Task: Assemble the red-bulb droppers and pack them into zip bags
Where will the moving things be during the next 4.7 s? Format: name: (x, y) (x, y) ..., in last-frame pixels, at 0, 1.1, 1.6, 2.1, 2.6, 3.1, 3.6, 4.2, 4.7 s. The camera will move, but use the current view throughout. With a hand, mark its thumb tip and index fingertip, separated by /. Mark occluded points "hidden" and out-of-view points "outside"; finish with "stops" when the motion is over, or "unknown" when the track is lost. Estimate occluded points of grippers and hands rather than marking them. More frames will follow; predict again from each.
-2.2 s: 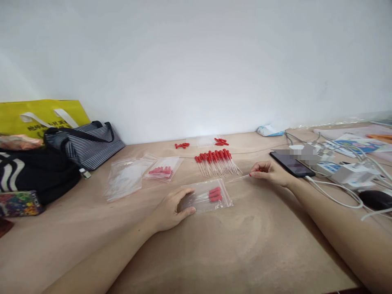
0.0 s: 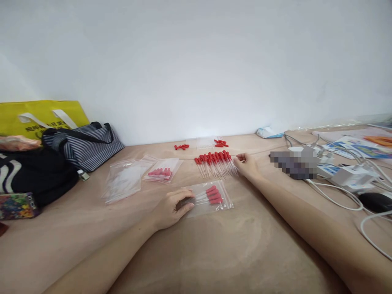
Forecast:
red-bulb dropper: hidden (234, 163) (235, 156) (233, 167) (228, 169) (224, 172) (231, 173) (237, 175) (226, 184)
right hand: (234, 160)/(236, 159) (226, 153)/(228, 155) (235, 146)/(234, 148) (241, 156)/(239, 153) (242, 159)/(240, 160) (236, 172)/(235, 167) (242, 170)/(243, 167) (245, 167)/(246, 167) (237, 181)/(236, 176)

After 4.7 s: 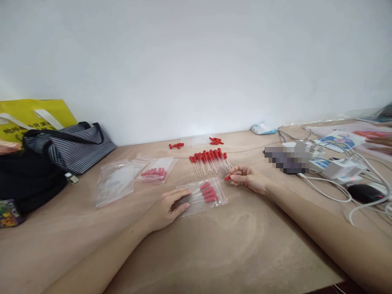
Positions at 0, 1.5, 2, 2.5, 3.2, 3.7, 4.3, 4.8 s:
clear zip bag: (202, 196) (201, 197) (196, 213) (184, 220) (160, 167) (169, 165) stops
clear zip bag: hidden hidden hidden hidden hidden (116, 182) (115, 177) (197, 197)
red-bulb dropper: (220, 182) (199, 189) hidden hidden hidden hidden hidden hidden
left hand: (188, 204)/(193, 193) (189, 205)/(193, 193) (200, 200)/(197, 181) (198, 198)/(196, 194) (168, 156)/(170, 155) (125, 168)/(120, 167) (112, 175)/(115, 178) (189, 206)/(180, 183)
right hand: (232, 178)/(231, 174) (216, 177)/(216, 186) (211, 204)/(206, 186) (212, 193)/(211, 184) (214, 198)/(210, 190) (213, 199)/(210, 192) (212, 198)/(210, 194) (211, 196)/(208, 184)

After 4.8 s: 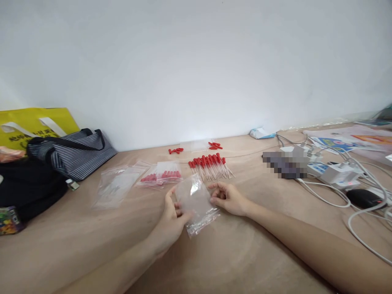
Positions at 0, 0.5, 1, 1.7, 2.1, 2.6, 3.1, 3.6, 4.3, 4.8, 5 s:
clear zip bag: (196, 204) (201, 210) (193, 204) (195, 204) (201, 204) (204, 205) (204, 205) stops
red-bulb dropper: hidden hidden hidden hidden hidden (229, 168) (229, 170) (235, 179) (214, 190) (212, 196) (208, 201)
left hand: (188, 213)/(179, 190) (202, 231)/(213, 206) (204, 218)/(203, 196) (200, 212)/(199, 192) (189, 216)/(196, 198) (190, 217)/(197, 200) unknown
right hand: (209, 203)/(207, 190) (220, 195)/(220, 193) (222, 213)/(214, 205) (222, 234)/(209, 219) (221, 193)/(220, 195) (227, 160)/(229, 162) (225, 167)/(227, 165) (234, 171)/(239, 165) (223, 181)/(226, 182) (222, 197)/(220, 195) (219, 201)/(216, 197)

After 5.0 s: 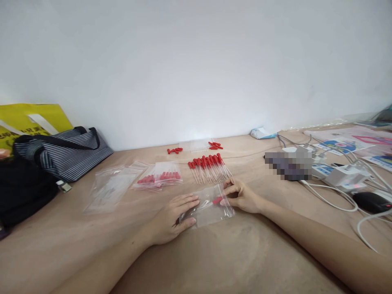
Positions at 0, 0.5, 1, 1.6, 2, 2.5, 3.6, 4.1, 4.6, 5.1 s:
red-bulb dropper: hidden hidden (226, 165) (235, 168) (234, 182) (211, 200) (207, 202) stops
red-bulb dropper: hidden hidden hidden hidden hidden hidden hidden (239, 178) (213, 197) (206, 198)
left hand: (195, 221)/(202, 203) (189, 219)/(197, 208) (188, 217)/(197, 211) (187, 219)/(197, 210) (187, 219)/(196, 208) (188, 220)/(196, 201) (188, 219)/(198, 208) (188, 219)/(199, 207) (188, 219)/(196, 200) (188, 219)/(197, 202)
right hand: (221, 205)/(218, 199) (228, 192)/(228, 194) (218, 156)/(221, 156) (236, 153)/(237, 155) (241, 170)/(243, 169) (221, 195)/(222, 194) unknown

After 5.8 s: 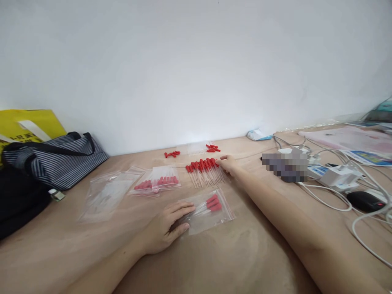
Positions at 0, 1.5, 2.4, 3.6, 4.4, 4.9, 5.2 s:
red-bulb dropper: (223, 169) (234, 193) (214, 205) (209, 212) (209, 216) stops
right hand: (215, 162)/(220, 160) (242, 182)/(241, 180) (222, 201)/(227, 199) (225, 216)/(230, 213) (221, 217)/(219, 210) (224, 169)/(226, 168) (219, 169)/(220, 166)

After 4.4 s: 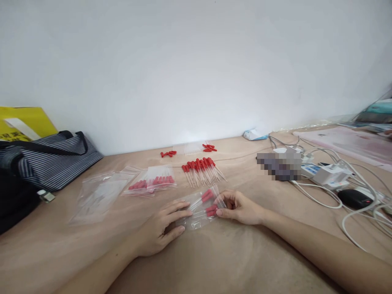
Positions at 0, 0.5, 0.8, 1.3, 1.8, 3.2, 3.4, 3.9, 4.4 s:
clear zip bag: (201, 209) (201, 209) (202, 209) (202, 209) (202, 208) (203, 208) (203, 209) (200, 212) (178, 209)
red-bulb dropper: hidden hidden (219, 170) (235, 173) (226, 188) (203, 206) hidden hidden hidden
pair of red-bulb droppers: hidden hidden hidden (241, 163) (236, 169) (273, 206) (271, 203) (245, 186) (227, 178)
left hand: (182, 228)/(194, 214) (182, 227)/(192, 216) (181, 227)/(191, 215) (182, 226)/(193, 214) (182, 227)/(193, 214) (182, 224)/(193, 211) (191, 207)/(192, 199) (201, 213)/(195, 205) (181, 200)/(174, 191)
right hand: (216, 217)/(215, 209) (220, 168)/(222, 167) (215, 168)/(217, 165) (232, 170)/(236, 159) (228, 180)/(230, 181) (258, 209)/(248, 193) (254, 202)/(247, 195) (233, 178)/(229, 176) (216, 170)/(216, 167)

